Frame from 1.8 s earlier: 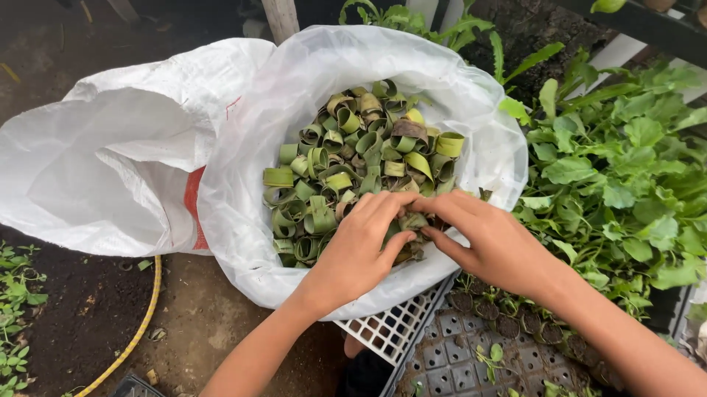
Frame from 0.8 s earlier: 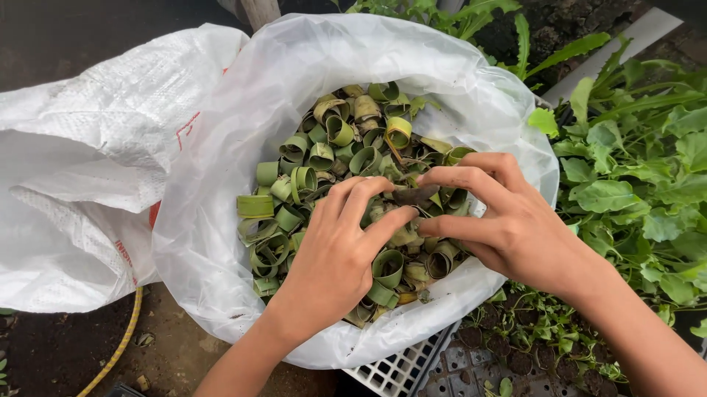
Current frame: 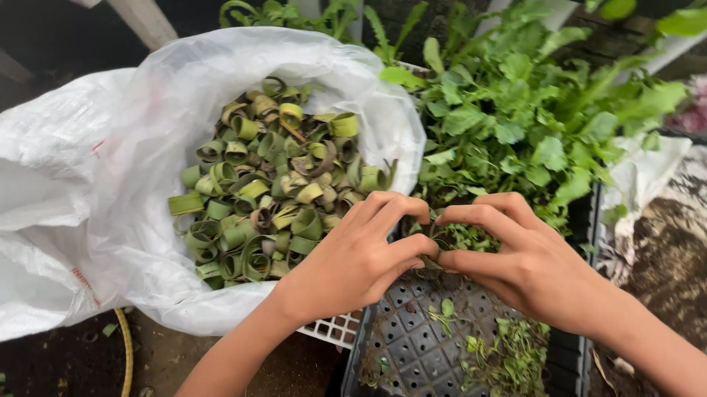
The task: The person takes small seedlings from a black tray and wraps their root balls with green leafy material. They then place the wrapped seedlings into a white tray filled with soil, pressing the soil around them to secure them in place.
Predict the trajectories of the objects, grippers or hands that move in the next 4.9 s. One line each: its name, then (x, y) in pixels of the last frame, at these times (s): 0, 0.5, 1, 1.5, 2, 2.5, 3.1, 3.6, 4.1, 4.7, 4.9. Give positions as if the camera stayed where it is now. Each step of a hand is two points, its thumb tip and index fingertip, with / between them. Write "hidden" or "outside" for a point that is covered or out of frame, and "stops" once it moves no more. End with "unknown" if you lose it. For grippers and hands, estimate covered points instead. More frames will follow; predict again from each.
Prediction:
green rolled leaf ring pot: (432, 243) (567, 306) outside outside outside outside outside stops
small green seedling: hidden hidden hidden hidden hidden hidden hidden hidden hidden (564, 363) (581, 369)
left hand: (419, 260)/(423, 250) (534, 297)/(552, 308) outside outside outside outside (496, 341)/(512, 340) (511, 353)/(507, 343) (550, 390)/(577, 344) (574, 374)/(582, 369) (586, 371)/(588, 372)
right hand: (460, 268)/(448, 262) (578, 335)/(574, 322) outside outside outside outside (543, 373)/(541, 355) (543, 372)/(543, 360) (554, 380)/(552, 354) (573, 383)/(573, 375) (584, 389)/(582, 376)

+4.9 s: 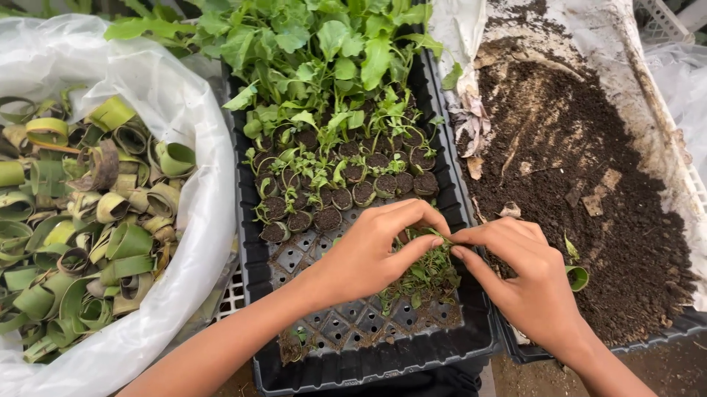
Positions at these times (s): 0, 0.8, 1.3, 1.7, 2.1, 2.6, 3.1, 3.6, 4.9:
small green seedling: (442, 237) (441, 243) (429, 235) (445, 234) (462, 232) (552, 240) (596, 263) (588, 260) (582, 259)
left hand: (437, 237)/(444, 237) (440, 248)/(452, 234) (438, 239)/(445, 230) (456, 258)/(462, 216) (473, 241)/(476, 240) (565, 251)/(563, 254) (606, 272)/(596, 274) (595, 264)/(584, 269) (589, 263)/(584, 268)
right hand: (456, 254)/(453, 243) (452, 256)/(452, 254) (441, 263)/(446, 243) (462, 246)/(462, 243) (481, 249)/(482, 245) (613, 266)/(633, 235) (590, 314)/(603, 272) (593, 319)/(590, 281) (579, 300)/(589, 274)

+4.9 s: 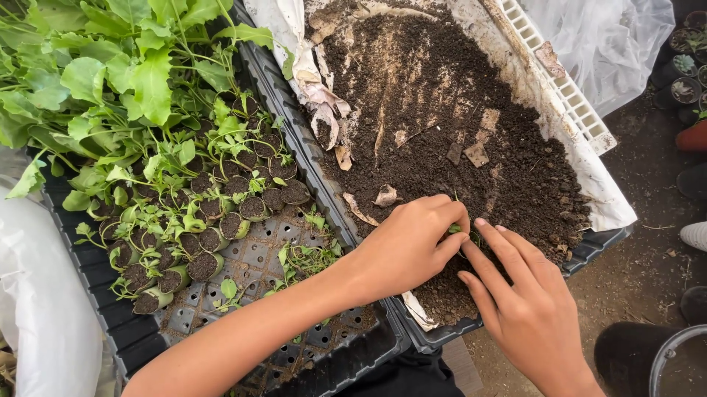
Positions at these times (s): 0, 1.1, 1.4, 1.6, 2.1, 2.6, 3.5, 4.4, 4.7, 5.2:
left hand: (462, 233)/(461, 238) (455, 260)/(474, 233) (455, 260)/(473, 235) (454, 260)/(473, 230) (457, 258)/(471, 228) (457, 255)/(468, 237) (455, 251)/(458, 242) stops
right hand: (462, 273)/(465, 244) (479, 282)/(479, 241) (485, 292)/(478, 247) (490, 293)/(477, 242) (493, 279)/(481, 239) (502, 257)/(492, 241) (467, 276)/(462, 238) (513, 195)/(512, 161) (501, 229)/(497, 198) (491, 272)/(481, 229)

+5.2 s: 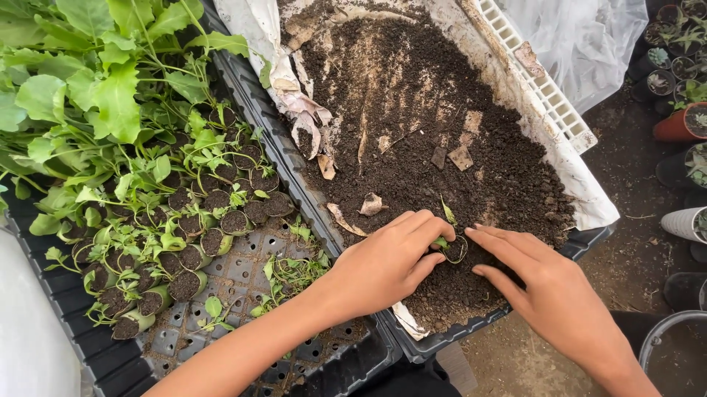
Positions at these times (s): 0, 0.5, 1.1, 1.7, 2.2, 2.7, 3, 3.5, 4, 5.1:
left hand: (441, 259)/(447, 244) (440, 255)/(443, 249) (439, 254)/(441, 249) (437, 257)/(445, 239) (436, 259)/(445, 243) (437, 258)/(446, 241) (440, 259)/(456, 243) (436, 254)/(441, 249) (436, 245)/(444, 237) (438, 256)/(451, 237)
right hand: (478, 276)/(467, 232) (472, 264)/(459, 238) (472, 270)/(460, 236) (472, 278)/(449, 248) (477, 252)/(469, 222) (469, 277)/(465, 233) (476, 258)/(468, 237) (467, 266)/(457, 238) (456, 288)/(452, 240) (463, 277)/(459, 245)

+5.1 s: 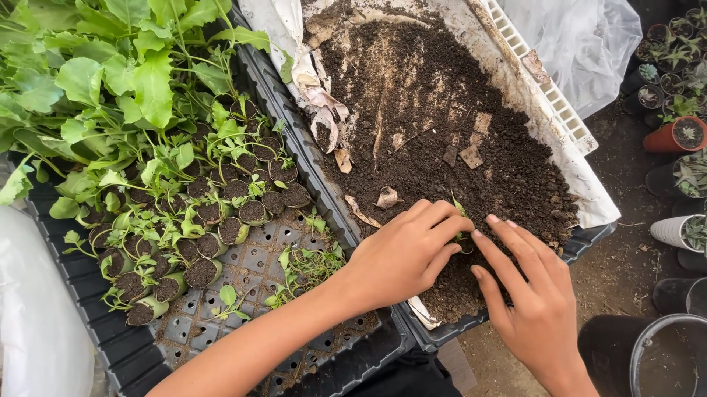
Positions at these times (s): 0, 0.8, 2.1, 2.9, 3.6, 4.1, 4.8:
left hand: (455, 246)/(467, 228) (448, 250)/(463, 228) (450, 246)/(456, 240) (452, 244)/(455, 239) (452, 245)/(454, 235) (439, 242)/(458, 223) (439, 243)/(453, 226)
right hand: (478, 267)/(475, 236) (477, 265)/(470, 240) (474, 271)/(479, 231) (491, 240)/(483, 226) (467, 271)/(465, 228) (463, 276)/(463, 228) (455, 279)/(458, 240)

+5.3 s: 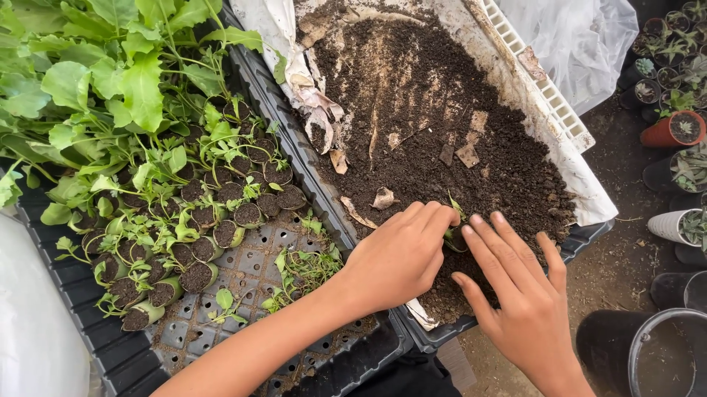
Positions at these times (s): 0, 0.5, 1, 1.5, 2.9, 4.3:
green rolled leaf ring pot: (456, 239) (456, 239) (458, 240) (461, 237) (312, 274) (217, 274)
small green seedling: (450, 234) (451, 233) (453, 232) (451, 232) (297, 259) (205, 262)
left hand: (437, 246)/(450, 227) (440, 245)/(454, 225) (440, 247)/(453, 222) (439, 246)/(455, 222) (259, 312)/(264, 292) (198, 336)/(195, 295)
right hand: (459, 271)/(464, 232) (462, 274)/(463, 230) (457, 273)/(468, 229) (476, 250)/(465, 216) (309, 296)/(308, 263) (217, 284)/(215, 257)

